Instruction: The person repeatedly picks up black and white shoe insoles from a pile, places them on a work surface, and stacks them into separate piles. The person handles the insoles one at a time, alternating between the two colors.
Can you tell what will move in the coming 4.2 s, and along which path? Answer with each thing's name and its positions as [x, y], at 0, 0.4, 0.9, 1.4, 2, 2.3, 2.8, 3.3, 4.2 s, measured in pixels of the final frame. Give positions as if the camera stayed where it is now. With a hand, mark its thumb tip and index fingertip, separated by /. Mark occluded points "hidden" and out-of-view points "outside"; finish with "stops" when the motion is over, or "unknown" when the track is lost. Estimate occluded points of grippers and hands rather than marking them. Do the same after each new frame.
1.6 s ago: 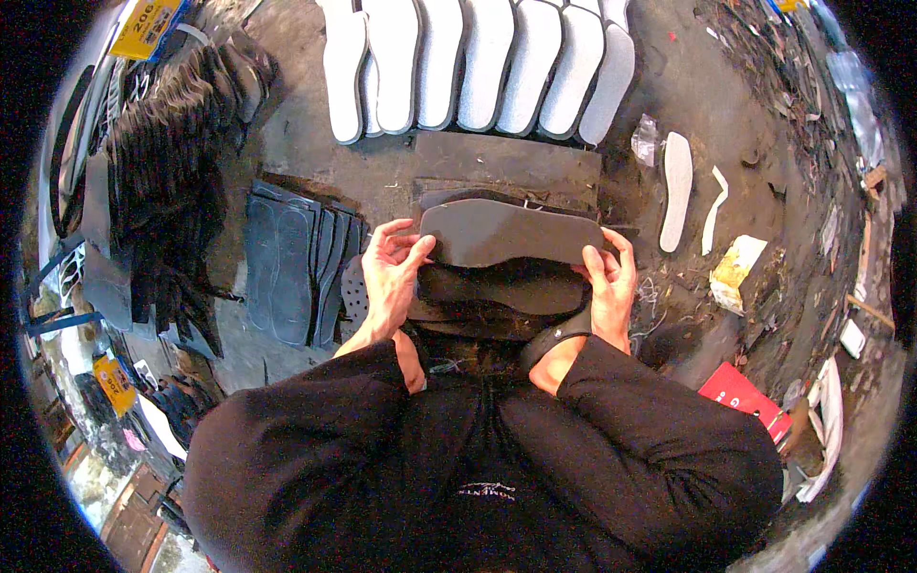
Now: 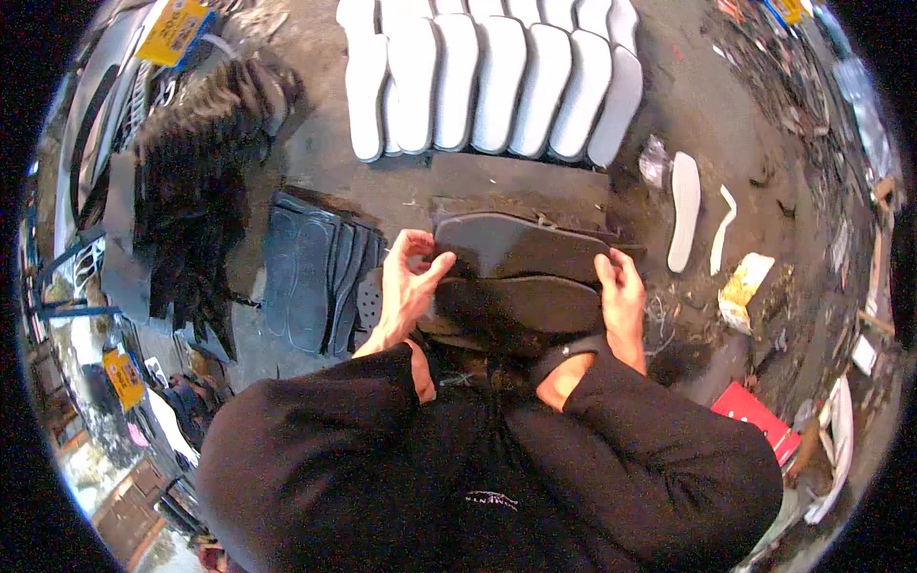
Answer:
black rectangular rubber sheet: [513, 278] [440, 213] [112, 237] [110, 224] stops
black and white insole: [516, 304] [431, 241] hidden hidden hidden hidden hidden hidden hidden
black and white insole: [520, 248] [441, 193] hidden hidden hidden hidden hidden hidden hidden
black rectangular rubber sheet: [298, 275] [298, 275] [298, 275] [305, 270] [303, 255] [329, 242] [505, 229] [500, 233] [508, 228]
black and white insole: [685, 211] [685, 211] [685, 211] [685, 211] [685, 211] [685, 211] [685, 211] [696, 194] [579, 243]
left hand: [449, 256]/[432, 240] [359, 238]/[345, 225] [146, 232]/[141, 225] [304, 256]/[267, 255] [314, 253]/[304, 254] [360, 260]/[352, 260] [512, 294]/[536, 271] [467, 279]/[480, 255] [475, 231]/[483, 218]
right hand: [598, 258]/[607, 252] [624, 239]/[618, 226] [618, 247]/[607, 240] [619, 256]/[611, 249] [588, 255]/[581, 248] [569, 264]/[559, 256] [615, 241]/[613, 222] [676, 228]/[708, 219] [535, 261]/[553, 202]

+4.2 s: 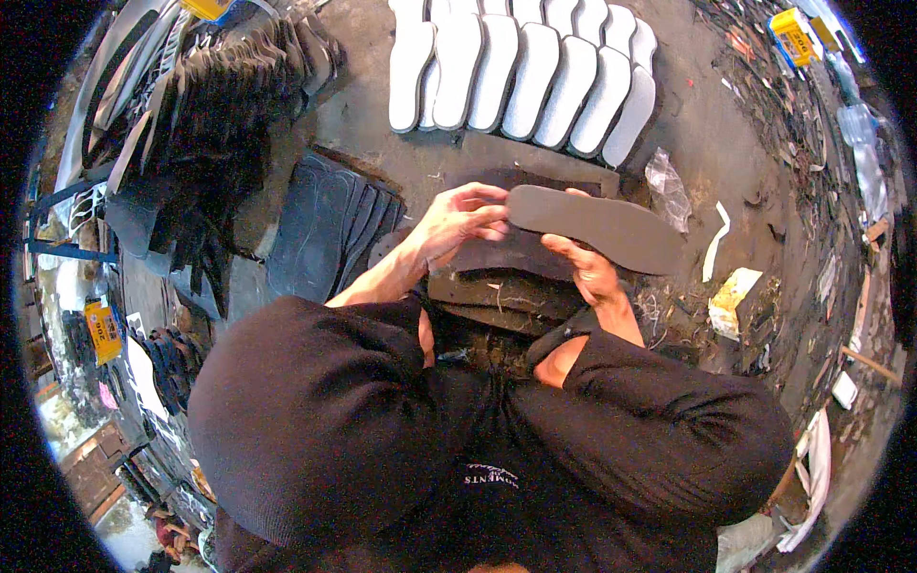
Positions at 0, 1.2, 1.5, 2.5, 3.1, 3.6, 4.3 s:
black and white insole: [593, 226] [527, 247] [526, 246] [528, 248] [524, 254] stops
black and white insole: [408, 72] [408, 72] [408, 72] [408, 72] [409, 71] [330, 55] [603, 217]
left hand: [497, 210]/[503, 201] [452, 253]/[446, 245] [452, 252]/[445, 244] [456, 240]/[450, 238] [429, 91]/[388, 71] [349, 59]/[355, 60] [522, 181]/[540, 174]
right hand: [550, 241]/[570, 192] [593, 255]/[602, 235] [594, 254]/[602, 236] [578, 266]/[604, 245] [601, 252]/[622, 234] [609, 248]/[620, 236] [670, 252]/[660, 245]

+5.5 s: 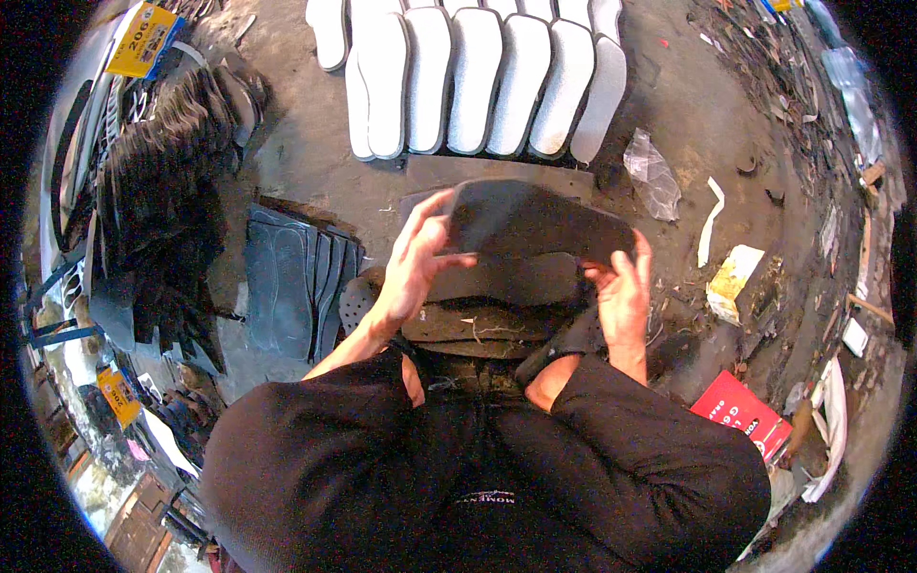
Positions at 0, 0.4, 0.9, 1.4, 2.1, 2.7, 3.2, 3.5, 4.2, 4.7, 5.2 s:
black rectangular rubber sheet: [499, 255] [499, 255] [499, 255] [499, 255] [490, 267] [101, 221] [90, 257] stops
black and white insole: [542, 223] [493, 225] [493, 221] [492, 221] [495, 235] hidden hidden hidden hidden hidden hidden
black rectangular rubber sheet: [279, 284] [279, 284] [279, 284] [279, 284] [279, 284] [279, 284] [279, 284] [293, 281] [463, 227] [504, 233] [504, 233]
black and white insole: [384, 83] [384, 83] [384, 83] [384, 83] [384, 83] [384, 83] [384, 83] [384, 83] [384, 83] [388, 72] [297, 43]
left hand: [451, 232]/[447, 194] [415, 237]/[402, 218] [410, 235]/[404, 220] [416, 232]/[406, 219] [419, 254]/[406, 236] [123, 309]/[108, 311] [203, 254]/[193, 247] [284, 272]/[256, 274] [484, 297]/[489, 267] [421, 132]/[370, 113] [285, 85]/[309, 93]
right hand: [619, 256]/[628, 229] [578, 235]/[584, 215] [579, 234]/[583, 215] [573, 231]/[579, 215] [593, 239]/[593, 223] [601, 226]/[596, 213] [601, 242]/[593, 234] [595, 249]/[589, 241] [555, 226]/[536, 205] [590, 254]/[606, 238] [618, 235]/[622, 224]

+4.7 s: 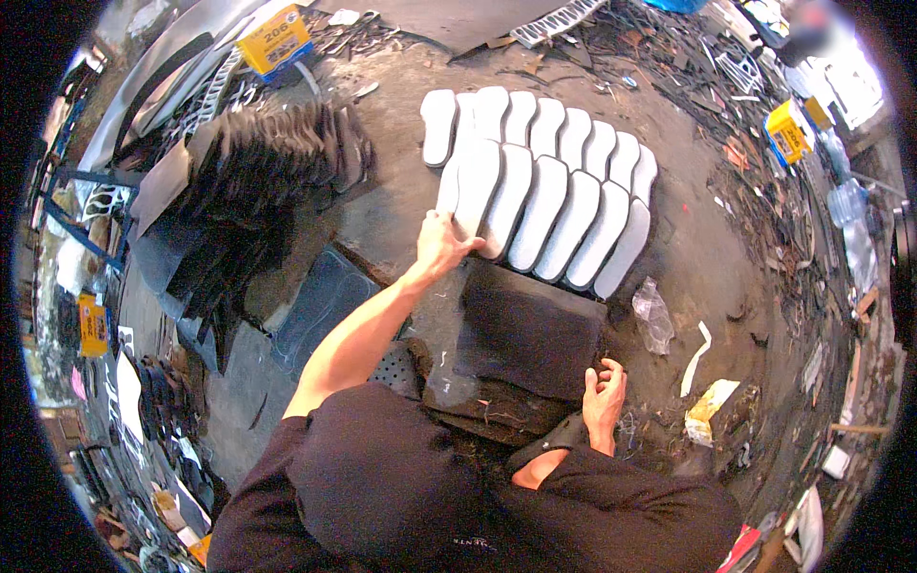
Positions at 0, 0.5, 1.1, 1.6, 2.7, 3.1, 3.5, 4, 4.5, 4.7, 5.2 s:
black and white insole: [474, 186] [434, 137] [542, 358] [609, 321] [520, 363] stops
black and white insole: [449, 183] [449, 183] [449, 183] [449, 183] [449, 183] [449, 183] [449, 183] [449, 183] [456, 187] [448, 180] [387, 120]
left hand: [485, 243]/[448, 214] [416, 164]/[426, 179] [478, 334]/[475, 328] [466, 354]/[466, 344] [456, 344]/[452, 335] [456, 346]/[450, 337] [458, 346]/[451, 338] [461, 318]/[445, 305] [463, 230]/[428, 202] [443, 211]/[421, 200] [372, 145]/[384, 146]
right hand: [591, 373]/[606, 362] [617, 358]/[622, 351] [600, 378]/[606, 358] [651, 371]/[654, 356] [578, 378]/[589, 361] [576, 378]/[587, 363] [572, 379]/[586, 363] [576, 377]/[592, 369] [582, 382]/[584, 384] [584, 384]/[586, 384] [583, 377]/[583, 376]

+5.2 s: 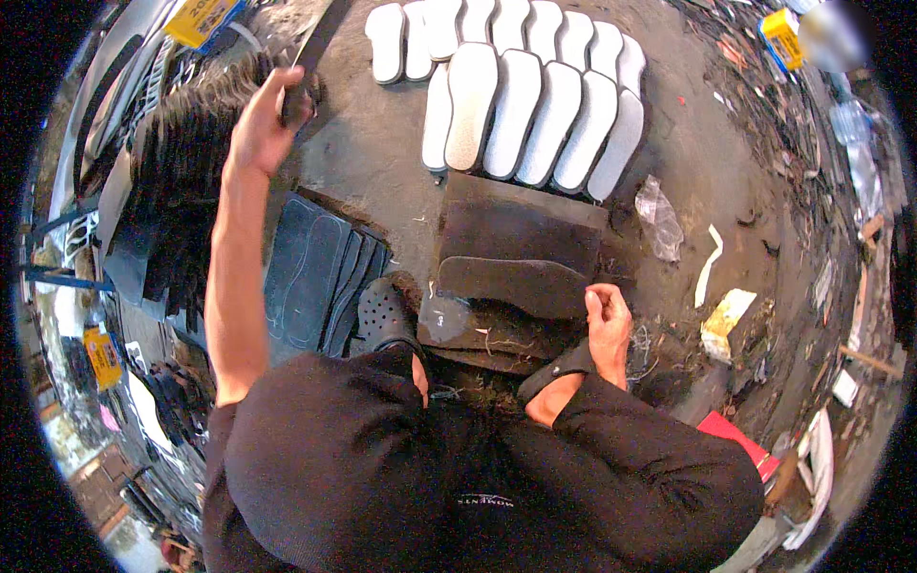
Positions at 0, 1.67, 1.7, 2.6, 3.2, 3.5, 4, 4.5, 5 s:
black rectangular rubber sheet: [519, 255] [519, 255] [519, 255] [519, 255] [519, 255] [519, 255] [529, 287] [179, 149] [101, 210]
black and white insole: [516, 285] [516, 285] [516, 285] [516, 285] [516, 285] [516, 285] [523, 305] hidden hidden
black and white insole: [315, 46] [618, 243] [615, 245] [524, 247] [523, 246] [522, 247] [529, 258] hidden hidden
left hand: [303, 76]/[320, 74] [500, 224]/[518, 204] [497, 223]/[513, 199] [450, 252]/[441, 239] [451, 252]/[442, 242] [448, 245]/[436, 244] [444, 268]/[436, 247] [189, 214]/[171, 201] [128, 224]/[116, 205]
right hand: [589, 292]/[588, 290] [660, 289]/[660, 271] [659, 289]/[658, 270] [594, 267]/[604, 256] [589, 265]/[598, 253] [586, 263]/[603, 263] [602, 266]/[597, 259] [627, 282]/[622, 270] [604, 304]/[597, 296]

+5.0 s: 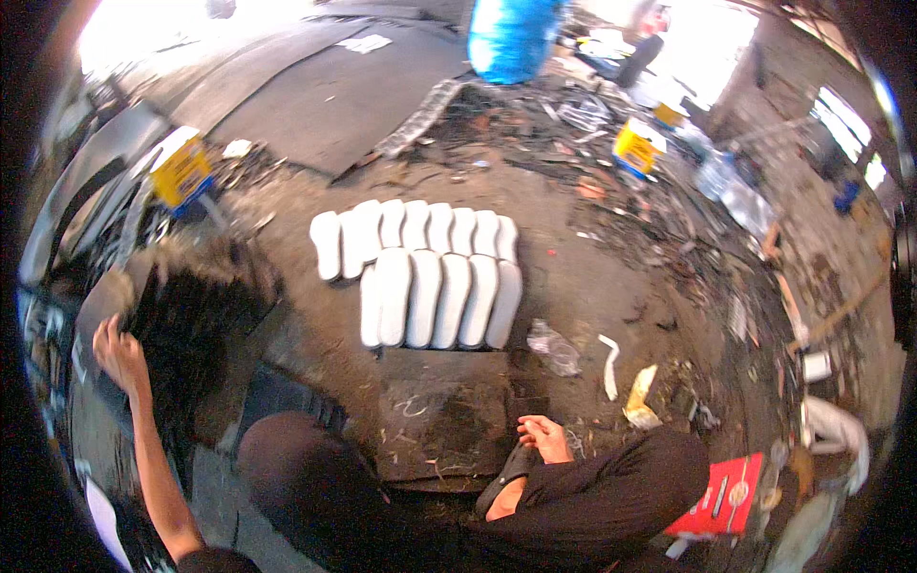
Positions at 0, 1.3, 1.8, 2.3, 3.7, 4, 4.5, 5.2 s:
black rectangular rubber sheet: [275, 398] [276, 409] [367, 391] [445, 397] stops
black and white insole: [327, 245] [327, 245] [327, 245] [327, 245] [296, 216] [427, 336] [454, 405] [487, 330]
left hand: [123, 333]/[117, 309] [296, 448]/[288, 438] [362, 381]/[354, 352] [431, 440]/[433, 425] [277, 225]/[281, 238] [358, 362]/[375, 349] [386, 390]/[398, 393] [381, 337]/[383, 328]
right hand: [528, 421]/[521, 418] [517, 435]/[511, 434] [516, 431]/[510, 432] [518, 431]/[516, 435] [509, 434]/[513, 442] [523, 410]/[516, 409] [520, 406]/[504, 401] [555, 341]/[558, 331]

